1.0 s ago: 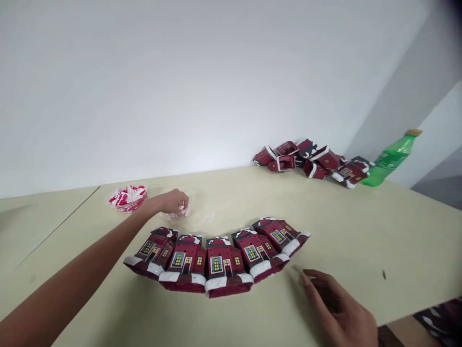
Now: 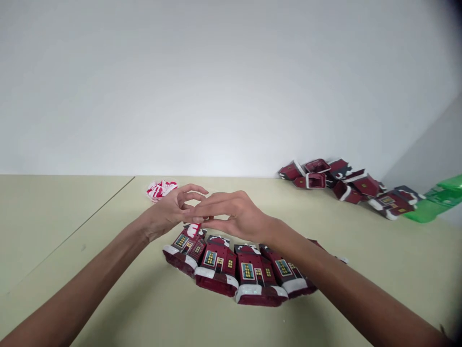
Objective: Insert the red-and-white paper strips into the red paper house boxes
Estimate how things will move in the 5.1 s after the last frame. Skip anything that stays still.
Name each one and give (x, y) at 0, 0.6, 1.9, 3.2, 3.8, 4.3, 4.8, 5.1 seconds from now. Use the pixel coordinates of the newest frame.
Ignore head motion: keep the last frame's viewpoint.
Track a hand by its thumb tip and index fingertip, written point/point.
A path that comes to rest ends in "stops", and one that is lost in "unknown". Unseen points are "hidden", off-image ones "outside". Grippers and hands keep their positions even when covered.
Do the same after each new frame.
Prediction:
red paper house box with snowy trim: (186, 250) (186, 250) (178, 249) (163, 256) (153, 242) (123, 240) (37, 212) (37, 212)
red-and-white paper strip: (192, 228) (190, 227) (185, 233) (185, 239) (184, 237) (130, 231) hidden hidden
left hand: (207, 221)/(208, 196) (163, 258)/(178, 216) (177, 254)/(184, 246) (176, 256)/(186, 246) (178, 256)/(185, 246) (125, 251)/(130, 242) unknown
right hand: (199, 229)/(187, 222) (192, 231)/(192, 236) (192, 234)/(195, 247) (196, 242)/(192, 253) (188, 239)/(192, 253) (232, 243)/(223, 230) (230, 210)/(222, 202) (205, 213)/(206, 211)

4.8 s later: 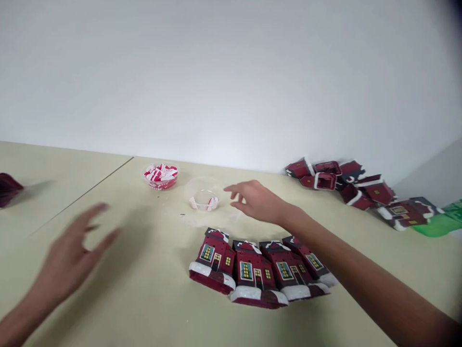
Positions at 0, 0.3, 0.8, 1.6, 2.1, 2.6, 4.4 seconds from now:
red-and-white paper strip: (213, 203) (207, 201) (208, 190) (214, 231) (214, 238) (212, 238) hidden
right hand: (233, 203)/(224, 193) (205, 202)/(206, 200) (210, 191)/(206, 194) (222, 233)/(216, 237) (220, 242)/(215, 248) (224, 251)/(221, 258) (241, 193)/(233, 188)

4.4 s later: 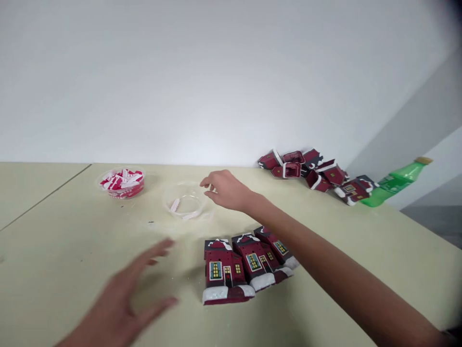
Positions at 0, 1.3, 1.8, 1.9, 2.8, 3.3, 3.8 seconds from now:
red paper house box with snowy trim: (224, 272) (209, 271) (208, 271) (209, 270) (209, 273) (207, 272) (207, 269)
red-and-white paper strip: (175, 205) (220, 234) (210, 252) (211, 251) (206, 249) stops
right hand: (208, 193)/(201, 189) (216, 243)/(212, 243) (217, 252)/(211, 258) (216, 253)/(214, 258) (212, 250)/(208, 256) (215, 261)/(211, 268) (215, 261)/(217, 268)

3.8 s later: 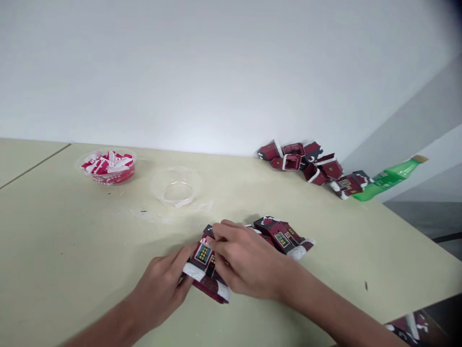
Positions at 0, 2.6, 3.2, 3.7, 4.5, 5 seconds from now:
red paper house box with snowy trim: (255, 238) (255, 238) (190, 256) (191, 257) stops
red paper house box with snowy trim: (284, 238) (297, 240) (241, 253) (218, 257) (218, 257) hidden
red-and-white paper strip: (184, 201) (184, 201) (184, 201) (184, 201) (190, 235) (186, 251)
left hand: (187, 264)/(203, 250) (198, 288)/(199, 237) (182, 277)/(184, 233) (180, 300)/(180, 228) (181, 304)/(179, 226) (181, 298)/(181, 226)
right hand: (217, 255)/(218, 262) (288, 279)/(288, 229) (238, 290)/(236, 245) (185, 197)/(177, 193) (188, 238)/(187, 239) (193, 250)/(184, 254)

